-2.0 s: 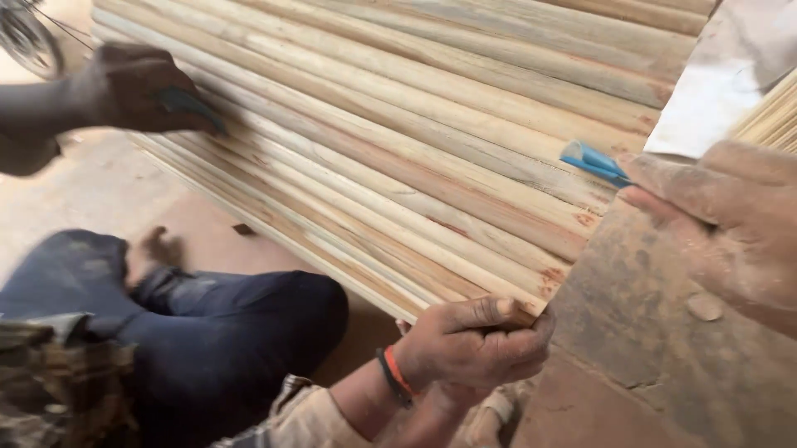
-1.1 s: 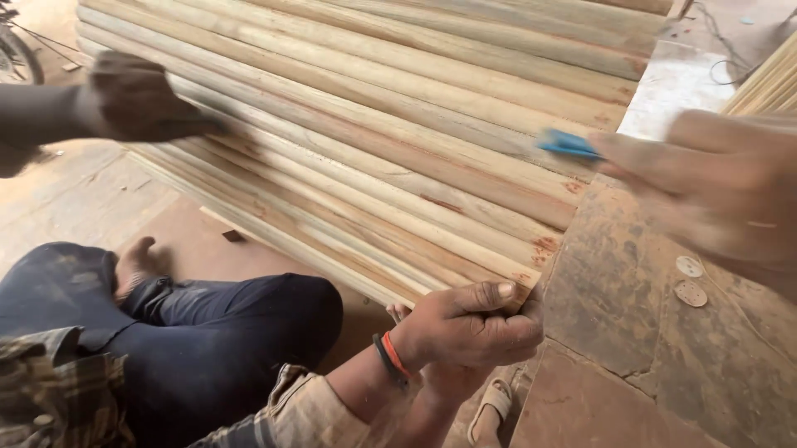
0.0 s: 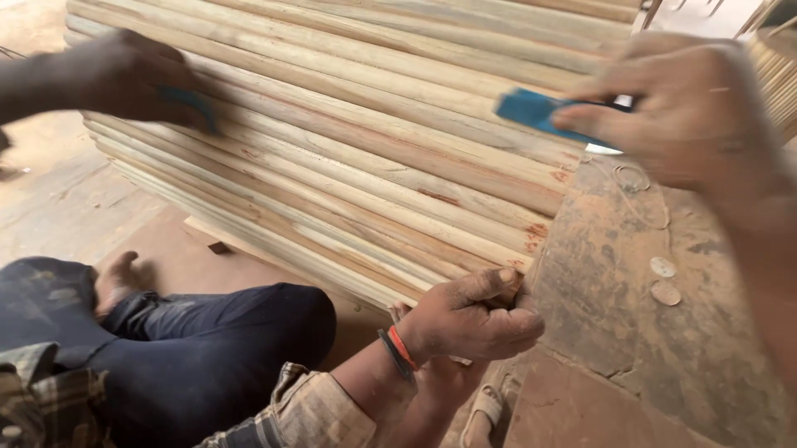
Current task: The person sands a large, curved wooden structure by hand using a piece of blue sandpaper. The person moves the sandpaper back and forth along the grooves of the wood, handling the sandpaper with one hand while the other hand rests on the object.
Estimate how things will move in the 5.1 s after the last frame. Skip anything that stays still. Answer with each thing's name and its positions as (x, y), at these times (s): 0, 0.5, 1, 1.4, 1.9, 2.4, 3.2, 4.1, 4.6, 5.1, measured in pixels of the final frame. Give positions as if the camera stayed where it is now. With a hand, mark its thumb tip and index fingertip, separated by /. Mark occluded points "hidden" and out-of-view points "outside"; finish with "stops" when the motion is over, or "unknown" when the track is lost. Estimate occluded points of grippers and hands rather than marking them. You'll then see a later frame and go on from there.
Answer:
folded blue sandpaper: (553, 115) (553, 113) (584, 136) (611, 98) (580, 128) (575, 95) (579, 104) (586, 81) (527, 77) (569, 67)
left hand: (470, 296)/(492, 294) (514, 280)/(509, 297) (518, 281)/(517, 296) (510, 281)/(507, 296) (509, 278)/(506, 293) (498, 256)/(498, 279) (510, 291)/(513, 293) (504, 278)/(512, 274) (493, 273)/(496, 271) (507, 283)/(492, 285)
right hand: (561, 127)/(574, 101) (557, 137)/(574, 113) (576, 151)/(590, 143) (619, 118)/(625, 111) (591, 134)/(591, 139) (575, 102)/(584, 97) (594, 128)/(595, 121) (575, 85)/(584, 75) (543, 93)/(558, 79) (580, 80)/(594, 67)

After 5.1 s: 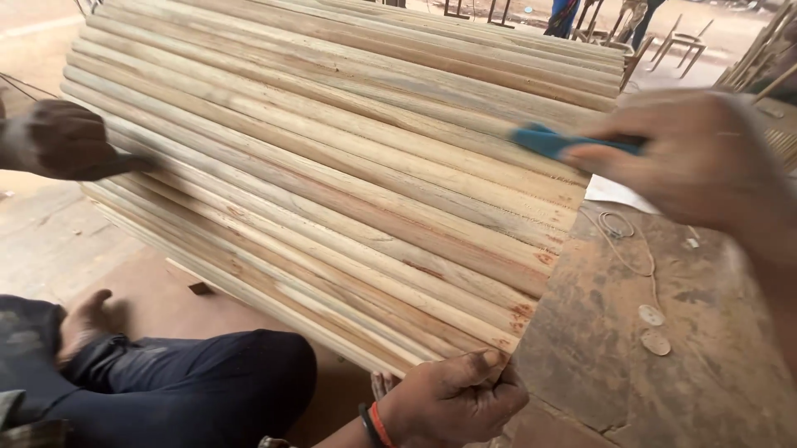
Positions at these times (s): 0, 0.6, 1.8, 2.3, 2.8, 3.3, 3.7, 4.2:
folded blue sandpaper: (564, 146) (558, 147) (552, 152) (576, 130) (556, 166) (515, 176) (523, 190) (545, 207)
left hand: (498, 361)/(482, 365) (488, 346)/(484, 355) (484, 345)/(477, 365) (489, 356)/(472, 382) (494, 372)/(473, 394) (495, 363)/(483, 389) (495, 367)/(477, 393) (491, 349)/(481, 373)
right hand: (576, 160)/(590, 147) (573, 171)/(586, 149) (565, 166)/(572, 151) (579, 145)/(589, 129) (554, 174)/(566, 154) (538, 205)/(551, 189) (549, 215)/(564, 207) (536, 224)/(545, 214)

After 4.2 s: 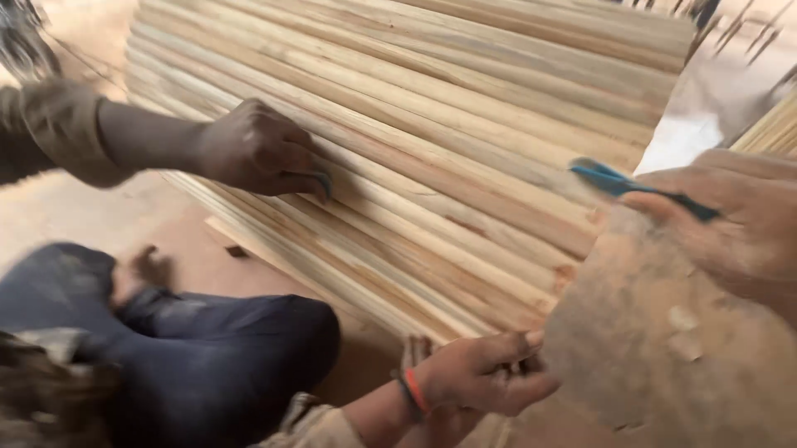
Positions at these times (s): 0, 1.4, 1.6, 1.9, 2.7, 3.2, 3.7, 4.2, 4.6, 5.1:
folded blue sandpaper: (629, 187) (618, 197) (571, 174) (580, 147) (633, 142) (638, 196) (581, 183) (628, 215) (621, 220) (572, 215)
left hand: (535, 328)/(521, 349) (535, 330)/(517, 354) (537, 334)/(520, 360) (536, 368)/(530, 360) (539, 370)/(527, 365) (489, 367)/(456, 326) (483, 386)/(422, 345) (316, 256)/(325, 241) (303, 223)/(326, 214) (385, 309)/(385, 280)
right hand: (617, 203)/(626, 195) (605, 203)/(614, 197) (593, 196)/(604, 185) (595, 165)/(611, 153) (652, 185)/(663, 180) (632, 198)/(646, 191) (595, 204)/(604, 194) (617, 239)/(621, 234) (606, 239)/(616, 229) (583, 240)/(597, 230)

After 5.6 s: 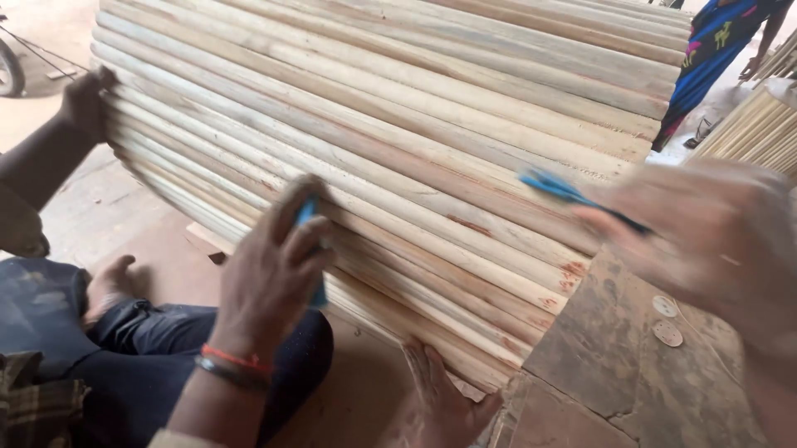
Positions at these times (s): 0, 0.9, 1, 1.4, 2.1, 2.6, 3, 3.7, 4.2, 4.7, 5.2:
folded blue sandpaper: (575, 198) (615, 209) (617, 222) (595, 220) (620, 202) (619, 169) (594, 171) (627, 181) (625, 212) (630, 253) (558, 218)
left hand: (499, 386)/(428, 347) (499, 377)/(434, 332) (486, 378)/(426, 332) (494, 388)/(428, 345) (503, 376)/(437, 334) (506, 374)/(447, 332) (505, 376)/(443, 330) (506, 376)/(446, 329) (503, 377)/(442, 334) stops
right hand: (592, 225)/(611, 209) (595, 233)/(592, 219) (596, 242)/(605, 231) (586, 219)/(594, 201) (603, 203)/(625, 188) (625, 188)/(641, 165) (607, 202)/(628, 188) (640, 206)/(652, 197) (632, 222)/(651, 212) (615, 272)/(634, 238) (567, 252)/(576, 221)

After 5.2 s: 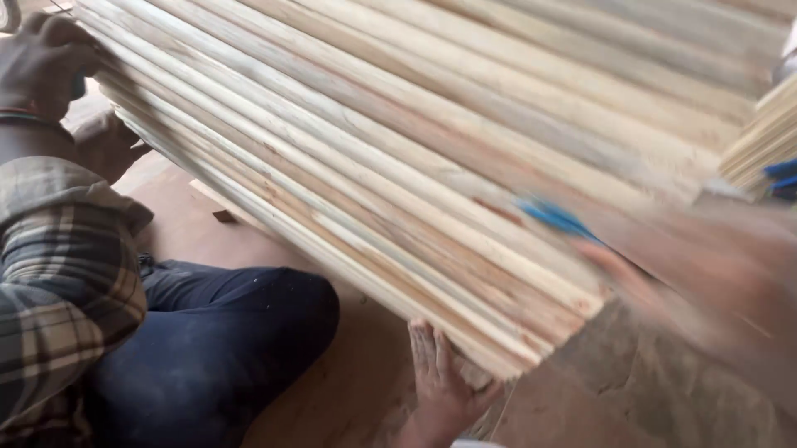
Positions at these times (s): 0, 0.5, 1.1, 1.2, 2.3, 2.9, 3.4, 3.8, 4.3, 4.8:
folded blue sandpaper: (568, 223) (572, 219) (604, 270) (584, 257) (606, 273) (572, 228) (619, 267) (614, 266) (592, 238) (567, 209)
right hand: (576, 262)/(589, 227) (590, 272)/(607, 250) (611, 311)/(622, 289) (597, 293)/(605, 278) (605, 294)/(620, 262) (597, 277)/(617, 251) (604, 286)/(629, 255) (584, 297)/(605, 263) (595, 271)/(613, 240) (606, 268)/(630, 242)

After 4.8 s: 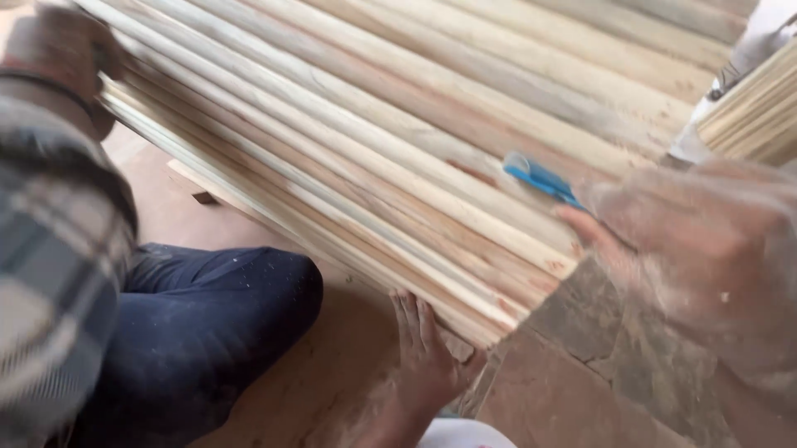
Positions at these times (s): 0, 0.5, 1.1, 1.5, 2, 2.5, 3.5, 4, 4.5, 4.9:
folded blue sandpaper: (550, 184) (575, 368) (640, 314) (614, 246) (574, 218) (539, 212) (576, 231) (621, 247) (597, 282) (550, 239)
left hand: (484, 344)/(421, 305) (506, 414)/(511, 385) (579, 287)/(632, 272) (566, 228)/(601, 214) (552, 205)/(584, 202) (511, 219)/(543, 199) (534, 222)/(555, 202) (564, 234)/(572, 214) (539, 249)/(565, 238) (552, 232)/(564, 221)
right hand: (586, 243)/(610, 218) (568, 370)/(590, 360) (569, 297)/(582, 286) (520, 237)/(523, 219) (482, 223)/(475, 203) (521, 240)/(515, 219) (573, 238)/(591, 230) (603, 258)/(628, 253) (587, 304)/(602, 288) (594, 296)/(588, 279)

